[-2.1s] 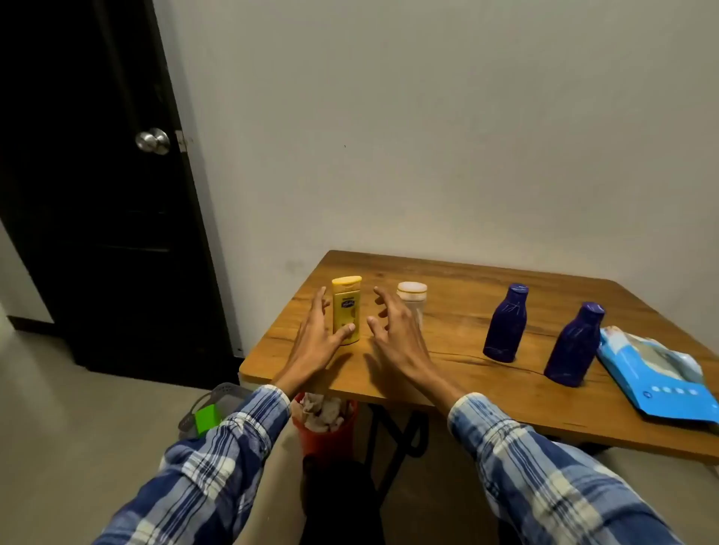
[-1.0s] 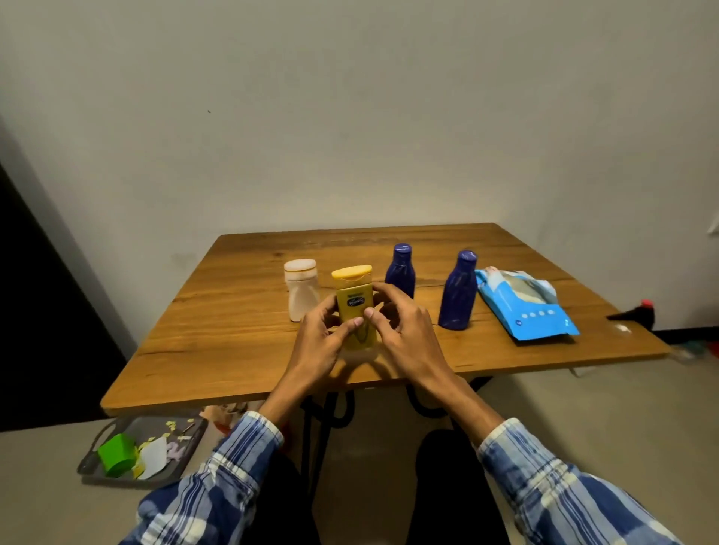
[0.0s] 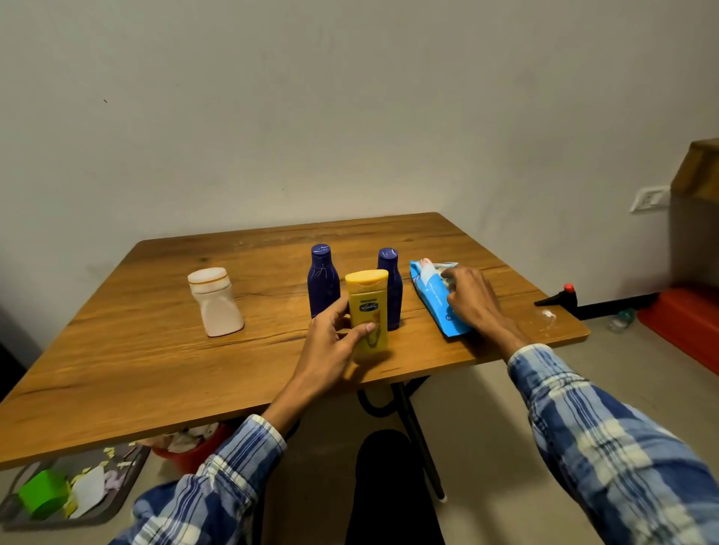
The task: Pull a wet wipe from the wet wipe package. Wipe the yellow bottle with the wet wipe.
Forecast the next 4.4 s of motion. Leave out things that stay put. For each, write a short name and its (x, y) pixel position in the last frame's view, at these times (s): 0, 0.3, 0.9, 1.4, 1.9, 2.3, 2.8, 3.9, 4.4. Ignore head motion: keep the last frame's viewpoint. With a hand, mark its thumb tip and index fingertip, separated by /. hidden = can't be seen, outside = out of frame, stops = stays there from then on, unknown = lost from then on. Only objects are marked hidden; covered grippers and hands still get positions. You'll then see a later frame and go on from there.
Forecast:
yellow lotion bottle: (368, 311) (362, 313) (365, 312) (356, 312) (327, 318) (289, 325) (270, 333) (246, 334) (210, 362)
white wet wipe: (446, 272) (447, 269) (446, 260) (452, 230) (378, 277) (277, 336) (261, 306) (221, 306) (137, 355)
left hand: (371, 324)/(366, 293) (365, 325)/(361, 297) (369, 323)/(363, 294) (361, 323)/(357, 295) (335, 328)/(331, 301) (296, 340)/(294, 307) (277, 344)/(269, 309) (253, 342)/(243, 305) (209, 368)/(206, 330)
right hand: (451, 292)/(448, 271) (441, 293)/(442, 276) (458, 262)/(460, 256) (478, 225)/(475, 206) (414, 262)/(397, 255) (306, 323)/(297, 299) (290, 309)/(286, 288) (254, 321)/(248, 302) (198, 354)/(189, 330)

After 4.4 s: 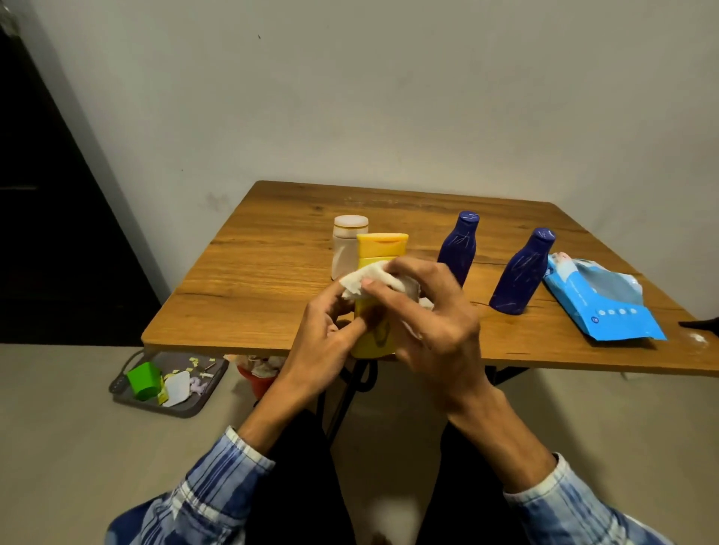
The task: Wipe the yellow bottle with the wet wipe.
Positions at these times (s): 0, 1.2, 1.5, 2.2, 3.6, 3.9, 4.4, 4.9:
yellow lotion bottle: (376, 303) (366, 288) (321, 297) (315, 289) (361, 291) (357, 262) (329, 253) (325, 250)
white wet wipe: (374, 279) (391, 284) (344, 304) (351, 291) (336, 222) (357, 297) (307, 294) (294, 345)
left hand: (375, 309)/(376, 272) (356, 301)/(362, 244) (345, 294)/(350, 250) (341, 289)/(341, 249) (373, 303)/(375, 249) (346, 285)/(346, 221) (320, 268)/(348, 235) (313, 263)/(340, 231)
right hand: (384, 292)/(380, 268) (418, 317)/(404, 277) (378, 330)/(362, 291) (385, 325)/(366, 286) (376, 248)/(362, 216) (390, 321)/(378, 281) (339, 313)/(320, 286) (335, 349)/(303, 334)

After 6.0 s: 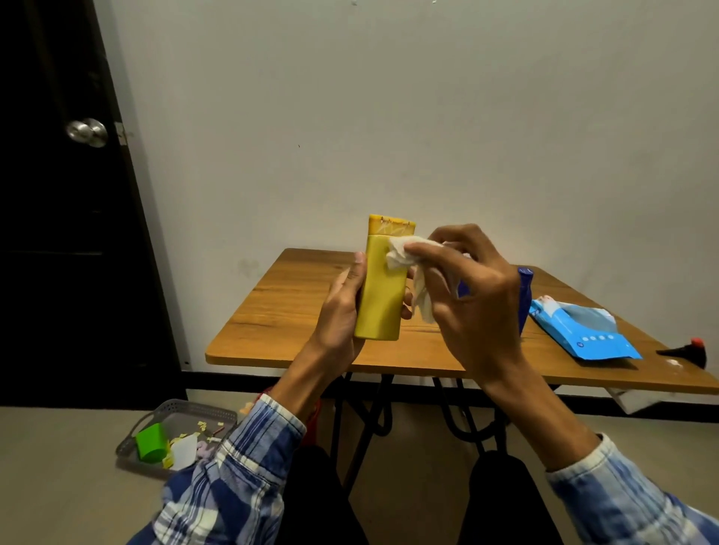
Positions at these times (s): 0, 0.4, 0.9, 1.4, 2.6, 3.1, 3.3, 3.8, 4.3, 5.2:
yellow lotion bottle: (383, 279) (388, 279) (381, 277) (387, 278) (366, 269) (351, 270) (355, 270) (388, 285) (388, 281) (355, 265)
white wet wipe: (407, 253) (391, 232) (402, 244) (398, 229) (379, 280) (368, 299) (359, 304) (399, 230) (397, 235) (365, 315)
left hand: (360, 254)/(400, 259) (366, 254)/(401, 257) (354, 251)/(396, 258) (362, 252)/(399, 266) (339, 250)/(385, 257) (339, 253)/(376, 262) (349, 255)/(382, 261) (376, 267)/(401, 265) (379, 266)/(400, 262) (336, 255)/(379, 258)
right hand: (425, 264)/(420, 241) (414, 243)/(410, 222) (421, 248)/(415, 234) (416, 239)/(409, 224) (391, 291)/(382, 272) (377, 305)/(366, 291) (372, 311)/(362, 297) (417, 233)/(406, 216) (414, 240)/(405, 228) (385, 319)/(371, 307)

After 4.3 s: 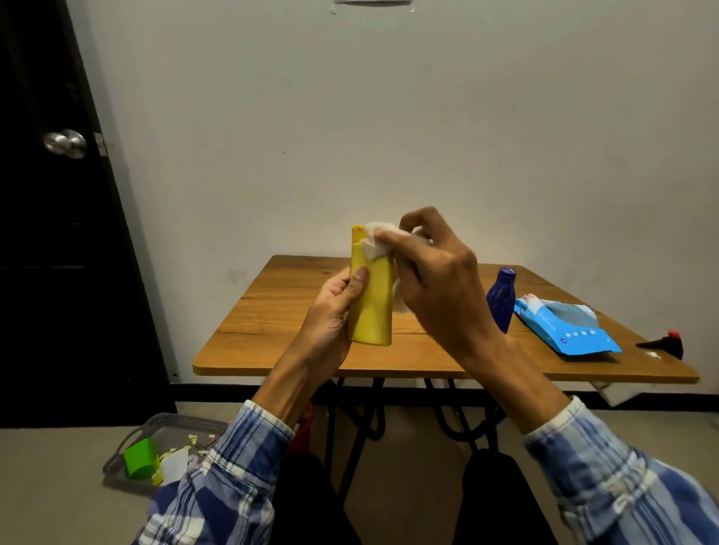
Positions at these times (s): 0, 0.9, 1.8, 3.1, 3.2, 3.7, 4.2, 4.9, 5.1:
yellow lotion bottle: (373, 285) (340, 270) (363, 272) (356, 266) (354, 267) (341, 271) (368, 268) (362, 287) (366, 282)
white wet wipe: (380, 240) (351, 320) (365, 286) (335, 301) (342, 300) (341, 310) (369, 281) (357, 255) (376, 248)
left hand: (364, 271)/(385, 267) (321, 261)/(364, 263) (356, 277)/(354, 258) (316, 257)/(367, 262) (329, 260)/(367, 263) (324, 259)/(366, 266) (371, 276)/(368, 249) (377, 285)/(367, 260) (363, 293)/(370, 262)
right hand: (396, 245)/(388, 233) (372, 323)/(357, 311) (378, 294)/(370, 277) (349, 313)/(340, 301) (358, 309)/(348, 290) (353, 322)/(342, 309) (380, 282)/(377, 263) (374, 260)/(364, 250) (390, 245)/(380, 238)

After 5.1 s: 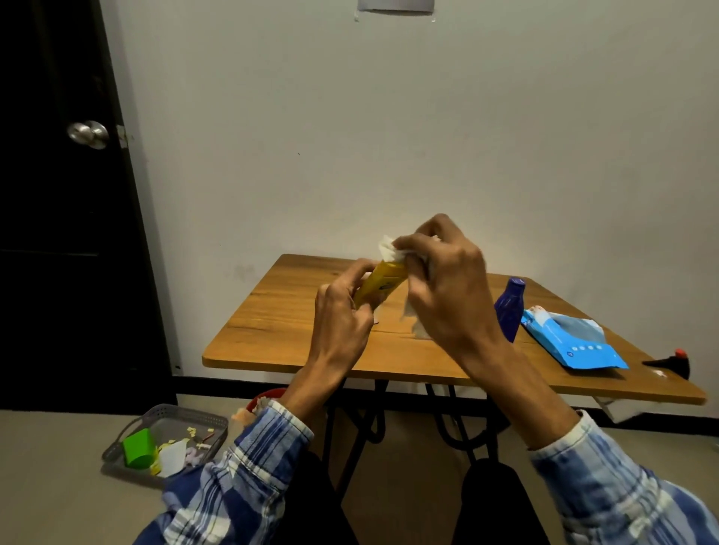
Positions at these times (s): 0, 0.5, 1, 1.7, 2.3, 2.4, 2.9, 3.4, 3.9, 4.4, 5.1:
yellow lotion bottle: (380, 283) (383, 274) (379, 286) (407, 294) (376, 339) (374, 296) (383, 283) (377, 272) (353, 275) (324, 296) (321, 300)
white wet wipe: (393, 251) (402, 247) (380, 255) (407, 275) (366, 255) (370, 250) (389, 267) (394, 278) (388, 288) (394, 303) (391, 310)
left hand: (376, 294)/(384, 264) (390, 288)/(384, 258) (390, 295)/(389, 257) (406, 304)/(410, 275) (382, 297)/(389, 285) (387, 295)/(390, 273) (390, 287)/(385, 258) (374, 274)/(374, 249) (348, 277)/(345, 258) (320, 299)/(315, 284) (317, 308)/(310, 287)
right hand: (407, 248)/(397, 241) (411, 260)/(410, 235) (392, 267)/(390, 250) (421, 259)/(400, 267) (369, 283)/(366, 259) (373, 281)/(371, 253) (404, 271)/(395, 260) (403, 291)/(401, 272) (405, 299)/(393, 283) (405, 313)/(393, 295) (402, 321)/(391, 303)

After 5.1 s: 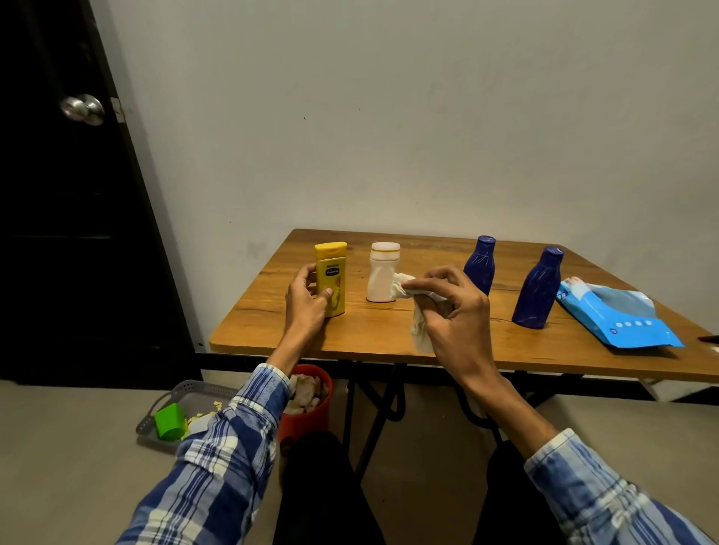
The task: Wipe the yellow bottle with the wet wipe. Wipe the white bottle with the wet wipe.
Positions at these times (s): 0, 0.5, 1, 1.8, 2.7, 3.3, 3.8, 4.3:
white wet wipe: (409, 290) (413, 289) (429, 282) (450, 280) (512, 231) (444, 194) (414, 206) (396, 201)
white bottle with gold-ringed cap: (383, 272) (383, 272) (383, 272) (402, 266) (547, 228) hidden hidden hidden
left hand: (328, 288)/(320, 265) (338, 283)/(305, 251) (396, 270)/(389, 244) (399, 275)/(383, 257) (449, 258)/(421, 211) (428, 232)/(408, 177) (428, 244)/(413, 184) (428, 240)/(422, 186)
right hand: (422, 301)/(409, 282) (424, 300)/(414, 280) (437, 287)/(430, 271) (456, 288)/(451, 269) (516, 219)/(538, 173) (471, 201)/(468, 165) (451, 212)/(443, 183) (429, 210)/(414, 184)

